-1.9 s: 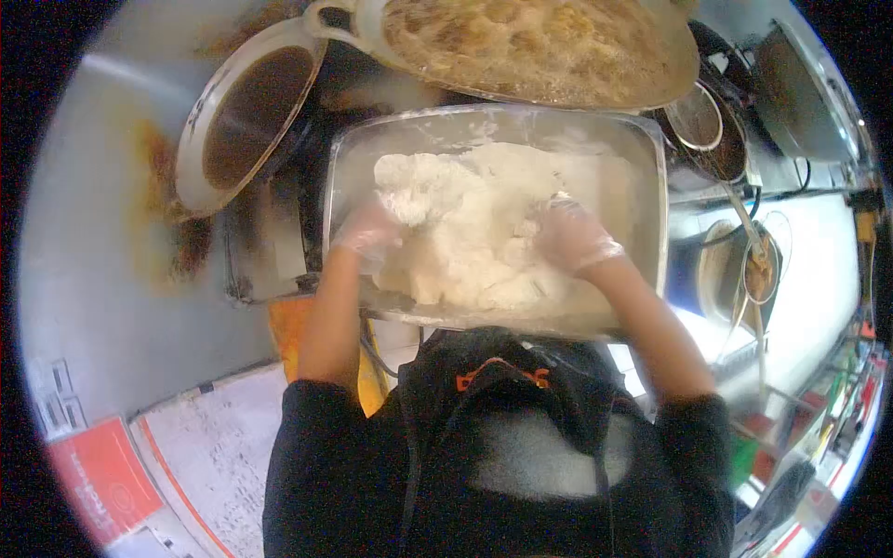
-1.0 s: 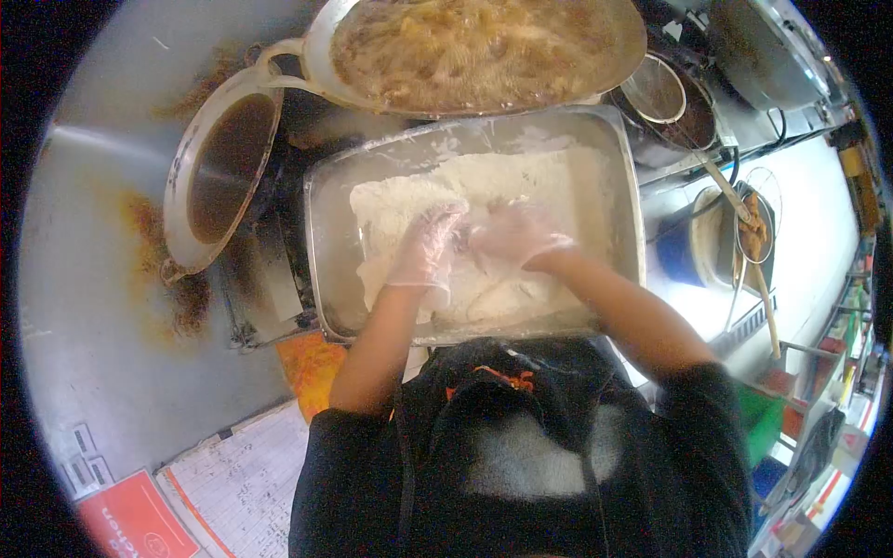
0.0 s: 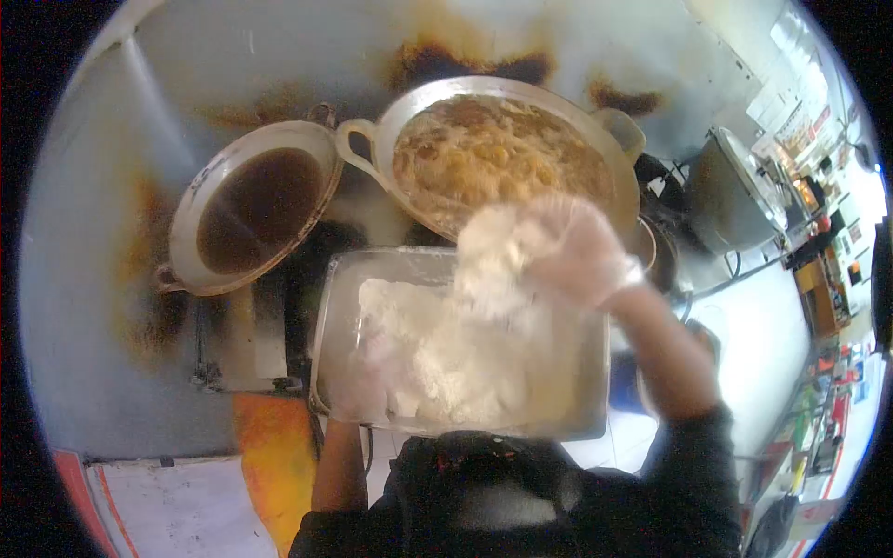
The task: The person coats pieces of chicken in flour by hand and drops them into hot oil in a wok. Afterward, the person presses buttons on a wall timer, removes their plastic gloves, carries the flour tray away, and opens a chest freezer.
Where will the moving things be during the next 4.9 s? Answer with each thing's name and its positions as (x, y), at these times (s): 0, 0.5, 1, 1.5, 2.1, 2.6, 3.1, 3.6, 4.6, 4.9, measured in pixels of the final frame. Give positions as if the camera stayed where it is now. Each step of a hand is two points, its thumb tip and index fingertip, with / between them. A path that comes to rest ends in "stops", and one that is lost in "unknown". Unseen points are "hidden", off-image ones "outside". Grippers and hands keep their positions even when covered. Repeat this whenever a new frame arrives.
floured chicken piece: (491, 251) (433, 131) hidden hidden hidden hidden hidden hidden hidden hidden
floured chicken piece: (488, 290) (450, 140) hidden hidden hidden hidden hidden hidden hidden hidden
floured chicken piece: hidden hidden hidden (376, 370) (392, 384) (409, 373) (439, 338) (391, 357) (450, 333) (473, 344)
floured chicken piece: hidden hidden hidden hidden (497, 341) (475, 343) (476, 341) (479, 328) (496, 332) (493, 340)
left hand: (380, 350)/(380, 330) (389, 370)/(396, 354) (391, 384)/(404, 372) (407, 398)/(385, 378) (374, 386)/(386, 378) (390, 383)/(396, 365) (432, 334)/(439, 338) (389, 358)/(388, 339) (452, 357)/(453, 332) (483, 365)/(489, 334)
right hand: (520, 261)/(513, 234) (432, 106)/(438, 103) (339, 130)/(343, 119) (402, 390)/(406, 381) (499, 345)/(495, 331) (467, 362)/(473, 332) (470, 355)/(470, 337) (482, 336)/(489, 317) (500, 350)/(489, 308) (483, 361)/(472, 334)

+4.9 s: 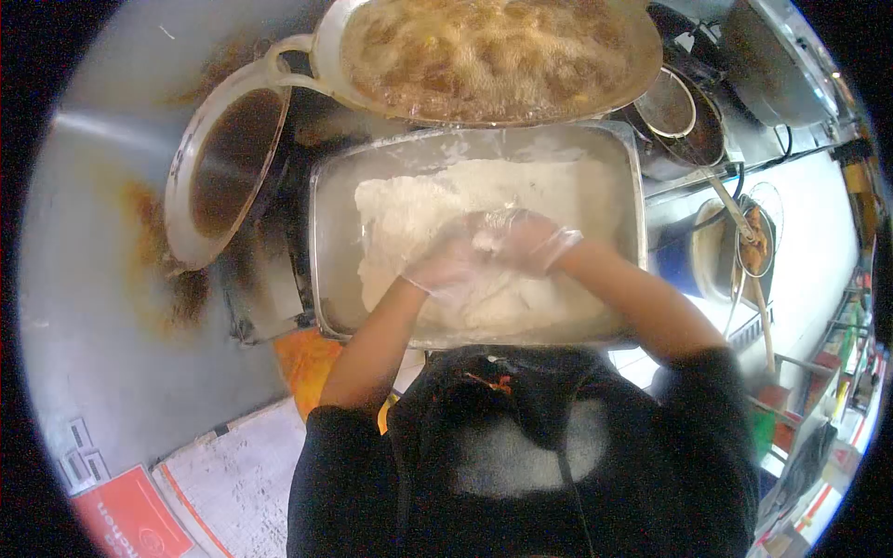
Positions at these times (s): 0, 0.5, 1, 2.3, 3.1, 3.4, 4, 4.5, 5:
floured chicken piece: (477, 237) (493, 232) outside hidden hidden hidden hidden hidden hidden
floured chicken piece: (497, 230) (516, 208) outside hidden hidden hidden hidden hidden hidden
floured chicken piece: hidden hidden hidden (448, 303) (420, 232) (394, 231) (419, 240) (416, 273) (462, 245)
floured chicken piece: hidden hidden hidden (539, 281) (490, 218) (491, 222) (492, 218) (511, 217) (511, 210)
left hand: (492, 262)/(496, 222) (403, 269)/(393, 234) (415, 281)/(398, 251) (449, 319)/(428, 313) (419, 260)/(423, 241) (399, 253)/(399, 242) (433, 258)/(434, 243) (441, 281)/(432, 268) (475, 272)/(473, 232)
right hand: (487, 258)/(472, 227) (520, 249)/(500, 218) outside (561, 292)/(546, 286) (476, 253)/(483, 227) (496, 236)/(497, 214) (497, 246)/(505, 227) (516, 221)/(505, 208) (518, 225)/(507, 214)

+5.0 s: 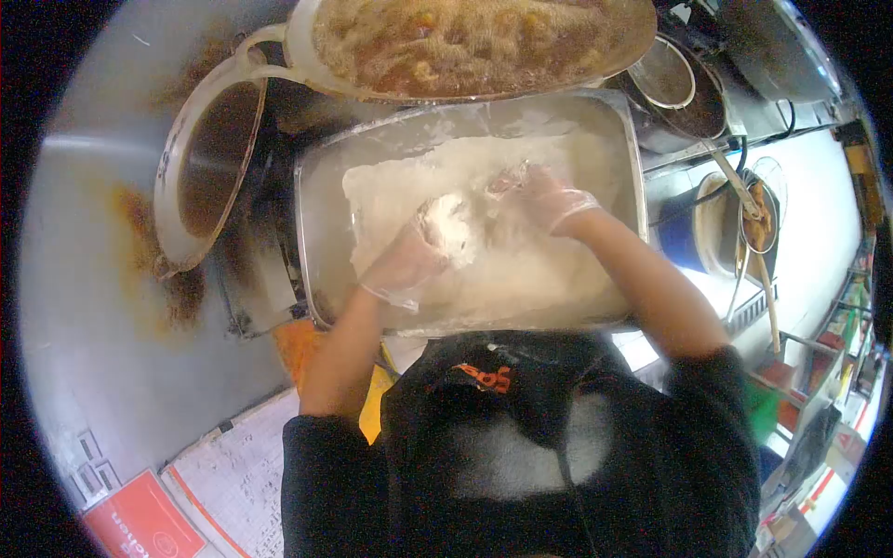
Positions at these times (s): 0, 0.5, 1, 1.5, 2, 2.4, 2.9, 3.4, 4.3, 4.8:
floured chicken piece: (449, 227) (466, 241) (461, 222) (402, 126) (411, 39) (500, 27) hidden hidden hidden hidden
floured chicken piece: (500, 188) (492, 200) (495, 211) (417, 34) outside outside hidden hidden hidden hidden
left hand: (464, 255)/(461, 214) (460, 208)/(476, 211) (451, 231)/(458, 216) (390, 253)/(392, 243) (392, 243)/(395, 241) (403, 246)/(399, 240) (425, 232)/(445, 224) (406, 200)/(372, 179) (458, 240)/(447, 213) (416, 244)/(413, 242)
right hand: (507, 204)/(496, 193) (495, 210)/(489, 200) (479, 236)/(470, 217) (451, 62)/(420, 41) outside/(410, 2) outside (436, 280)/(417, 214) (396, 287)/(402, 245) (433, 246)/(418, 234) (443, 314)/(445, 308)

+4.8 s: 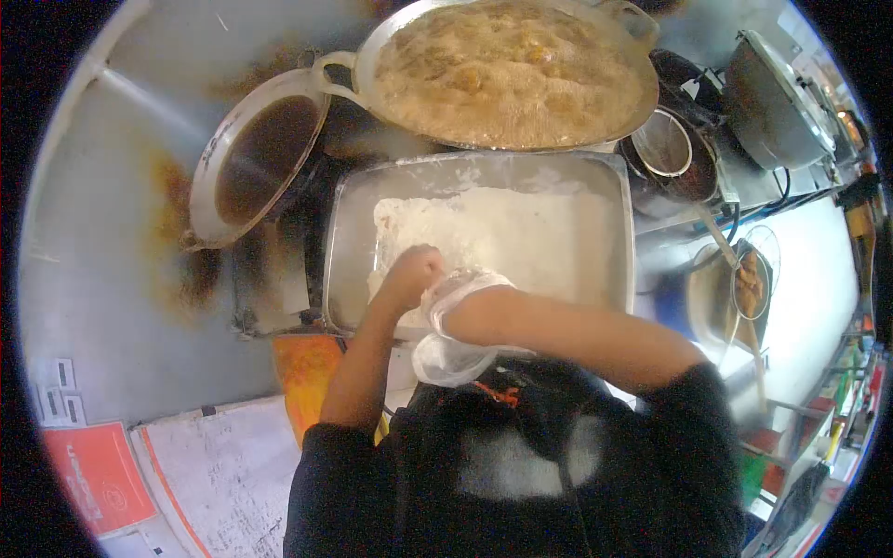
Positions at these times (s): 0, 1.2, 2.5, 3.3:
left hand: (434, 270)/(432, 267) (459, 262)/(459, 248) (466, 285)/(465, 248) (409, 348)/(373, 316)
right hand: (455, 319)/(456, 317) (480, 267)/(481, 261) (485, 274)/(479, 215) (609, 265)/(612, 250)

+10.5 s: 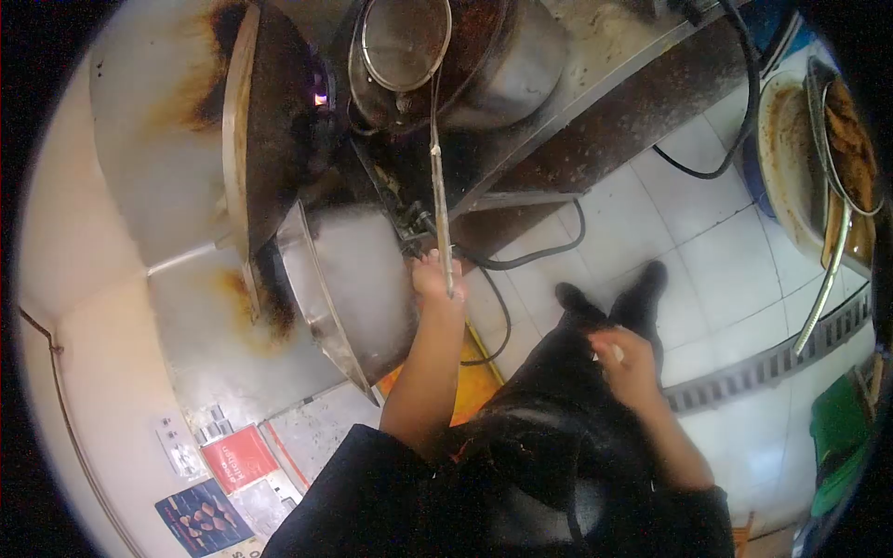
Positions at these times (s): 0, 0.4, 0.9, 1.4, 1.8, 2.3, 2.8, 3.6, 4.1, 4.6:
metal flour tray: (349, 290) (349, 290) (349, 290) (349, 290) (349, 290) (349, 290) (344, 279) (540, 369) hidden hidden
left hand: (410, 260)/(426, 256) (407, 258)/(424, 252) (407, 258)/(424, 255) (409, 257)/(424, 256) (408, 256)/(424, 254) (439, 281)/(457, 278) (302, 349)/(304, 345) (450, 435)/(454, 400) unknown
right hand: (597, 344)/(595, 339) (600, 344)/(599, 341) (597, 349)/(597, 345) (585, 361)/(586, 355) (584, 362)/(583, 357) (577, 367)/(577, 361) (359, 375)/(371, 348) outside unknown

